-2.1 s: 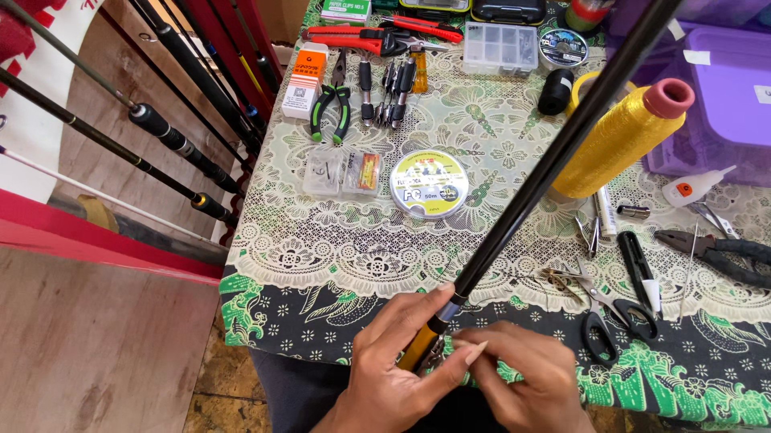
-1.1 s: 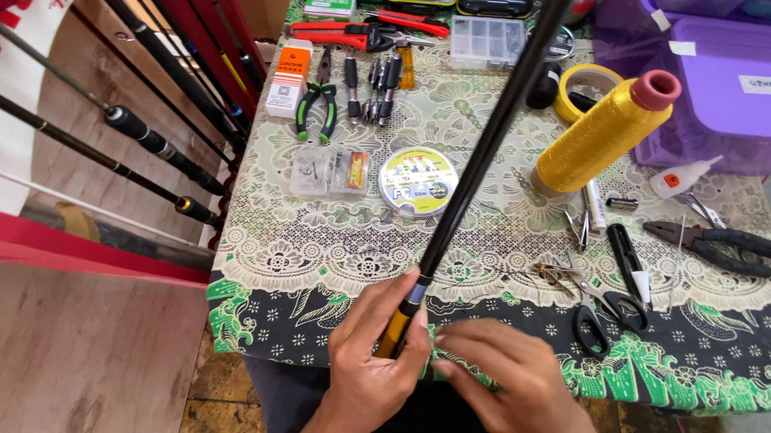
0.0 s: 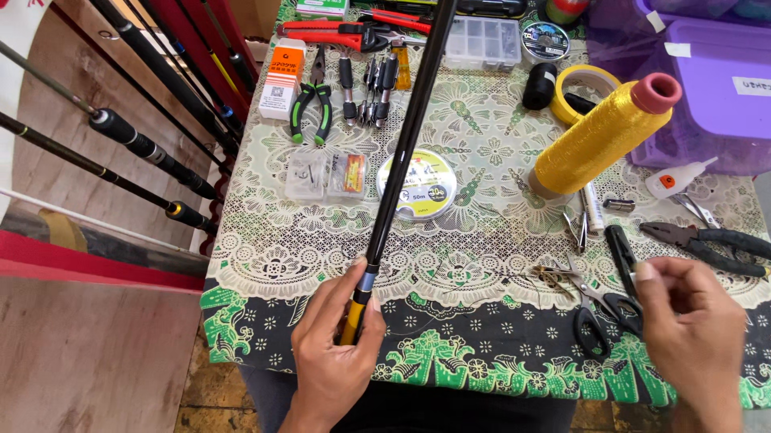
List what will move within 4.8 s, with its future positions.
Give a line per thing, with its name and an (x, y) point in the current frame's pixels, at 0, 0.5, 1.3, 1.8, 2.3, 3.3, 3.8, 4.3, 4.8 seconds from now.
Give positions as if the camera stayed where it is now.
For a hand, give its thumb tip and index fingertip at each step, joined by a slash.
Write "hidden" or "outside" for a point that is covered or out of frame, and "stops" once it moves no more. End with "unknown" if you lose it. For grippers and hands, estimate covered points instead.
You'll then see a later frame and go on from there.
black and yellow fishing rod: (399, 168) (425, 174) (431, 173) (465, 172) (490, 187) (497, 188) (472, 183) (450, 180) (442, 175)
long thin metal needle: (587, 248) (512, 233) (507, 231) (509, 234) (525, 335) (529, 340) (660, 289) (710, 270) (699, 255)
left hand: (376, 302)/(362, 263) (387, 308)/(376, 267) (392, 307)/(381, 265) (417, 304)/(410, 259) (429, 319)/(424, 275) (433, 320)/(428, 278) (422, 317)/(413, 274) (411, 312)/(402, 270) (400, 305)/(394, 265)
right hand: (644, 270)/(644, 269) (497, 229)/(505, 225) (492, 224)/(498, 223) (490, 226)/(497, 224) (540, 340)/(544, 334) (535, 331)/(539, 334) (607, 320)/(616, 323) (692, 273)/(696, 283) (676, 272)/(688, 284)

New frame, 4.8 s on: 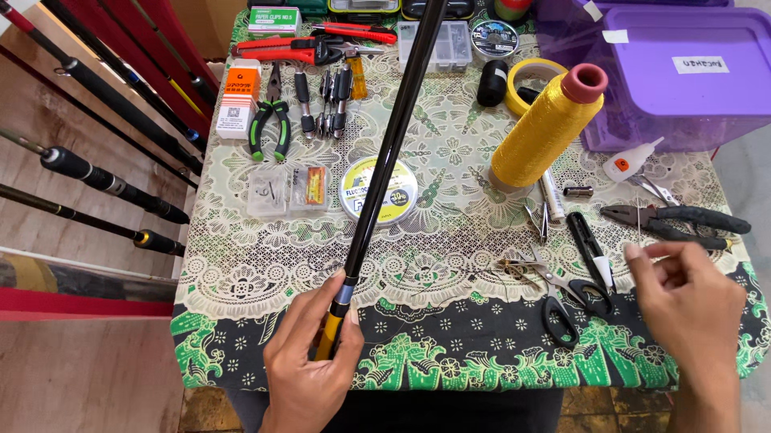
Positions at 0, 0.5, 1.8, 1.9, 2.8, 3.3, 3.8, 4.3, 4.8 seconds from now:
black and yellow fishing rod: (381, 180) (398, 177) (429, 180) (429, 181) (449, 176) (470, 148) (491, 134) (485, 131) (482, 131)
small brass thread snips: (519, 271) (516, 272) (595, 268) (599, 263) (518, 221) (454, 192) (454, 197) (448, 197) (445, 198)
left hand: (352, 312)/(340, 274) (354, 305)/(347, 263) (369, 297)/(365, 256) (369, 297)/(365, 256) (391, 276)/(374, 211) (400, 253)/(397, 195) (409, 252)/(413, 197) stops
right hand: (631, 251)/(644, 261) (517, 292)/(521, 259) (555, 261)/(577, 270) (561, 257)/(580, 266) (524, 240)/(544, 201) (459, 230)/(443, 165) (462, 229)/(441, 176) stops

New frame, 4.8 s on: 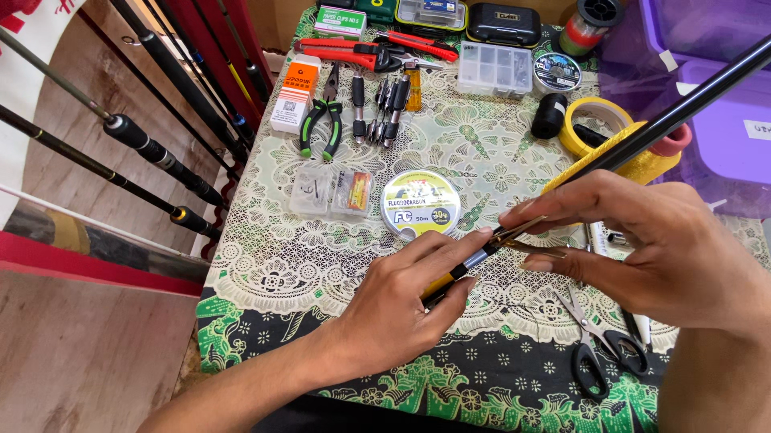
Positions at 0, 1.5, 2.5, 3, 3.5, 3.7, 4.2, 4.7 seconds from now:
black and yellow fishing rod: (578, 177) (497, 201) (466, 250) (474, 241) (488, 250) (488, 249) (497, 251) (489, 245)
small brass thread snips: (524, 237) (617, 279) (602, 325) stops
left hand: (471, 282)/(487, 229) (435, 312)/(420, 242) (448, 408)/(409, 344) (466, 397)/(433, 363) (451, 416)/(431, 365) (473, 432)/(433, 364) (456, 427)/(441, 405) (454, 402)/(414, 393)
right hand: (534, 268)/(523, 216) (606, 300)/(620, 305) (489, 386)/(464, 318) (504, 376)/(498, 376) (540, 398)/(533, 397) (544, 398)/(539, 398) (553, 399)/(550, 405) (552, 405)/(549, 411)

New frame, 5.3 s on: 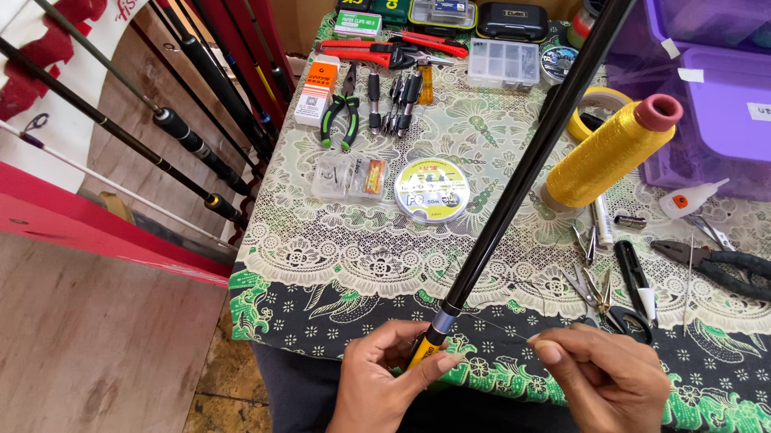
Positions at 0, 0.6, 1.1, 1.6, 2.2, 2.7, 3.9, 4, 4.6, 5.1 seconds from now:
black and yellow fishing rod: (504, 212) (524, 215) (517, 213) (519, 215) (522, 214) (533, 219) (547, 223) (550, 224) (537, 213) (543, 221)
left hand: (454, 360)/(440, 336) (452, 348)/(435, 333) (451, 342)/(437, 331) (448, 344)/(443, 348) (445, 344)/(434, 331) (441, 348)/(442, 355) (471, 382)/(428, 347) (465, 375)/(424, 353) (456, 354)/(420, 335) (462, 363)/(447, 328)
right hand: (539, 340)/(536, 345) (534, 337)/(530, 342) (529, 337)/(525, 340) (526, 339)/(525, 351) (520, 342)/(519, 347) (521, 340)/(517, 346) (520, 338)/(516, 341) (519, 338)/(514, 341) (534, 335)/(528, 337) (528, 335)/(524, 338)

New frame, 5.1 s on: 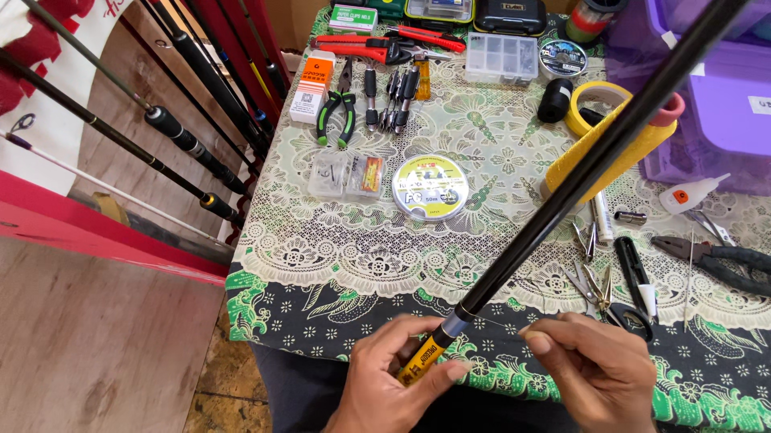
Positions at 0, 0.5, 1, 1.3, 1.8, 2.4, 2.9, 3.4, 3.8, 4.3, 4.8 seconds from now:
black and yellow fishing rod: (545, 219) (526, 211) (528, 210) (529, 209) (532, 204) (531, 195) (540, 200) (554, 201) (552, 204) (547, 204) (559, 211)
left hand: (463, 364)/(447, 329) (440, 341)/(454, 365) (454, 357)/(425, 339) (452, 346)/(447, 335) (454, 344)/(441, 327) (465, 333)/(442, 319) (477, 345)/(432, 325) (463, 329)/(461, 328) (467, 337)/(464, 320) (485, 339)/(451, 319) (484, 349)/(456, 324)
right hand: (529, 335)/(526, 338) (527, 331)/(522, 336) (527, 327)/(523, 325) (526, 322)/(524, 325) (532, 318)/(529, 324) (531, 311)/(529, 320) (530, 310)/(530, 316) (530, 306)/(531, 315) (528, 304)/(528, 311) (532, 306)/(519, 305) (522, 306)/(514, 305)

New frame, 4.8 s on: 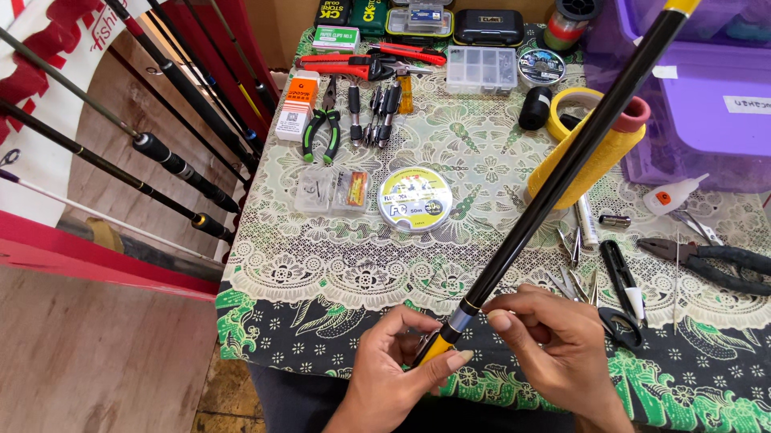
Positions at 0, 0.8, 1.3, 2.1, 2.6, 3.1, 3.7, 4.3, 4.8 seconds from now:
black and yellow fishing rod: (530, 219) (532, 222) (536, 220) (512, 213) (508, 215) (499, 213) (518, 216) stops
left hand: (462, 359)/(436, 335) (465, 354)/(465, 317) (468, 344)/(472, 316) (439, 277)/(479, 311) (488, 319)/(477, 306) (486, 315)/(474, 301) (485, 312)/(486, 312) (493, 319)/(480, 302) (490, 307)/(483, 309)
right hand: (493, 315)/(487, 314) (488, 307)/(480, 277) (490, 302)/(488, 289) (492, 303)/(484, 272) (504, 300)/(497, 259) (501, 303)/(495, 264) (505, 303)/(500, 270) (521, 306)/(500, 272) (516, 304)/(498, 269)

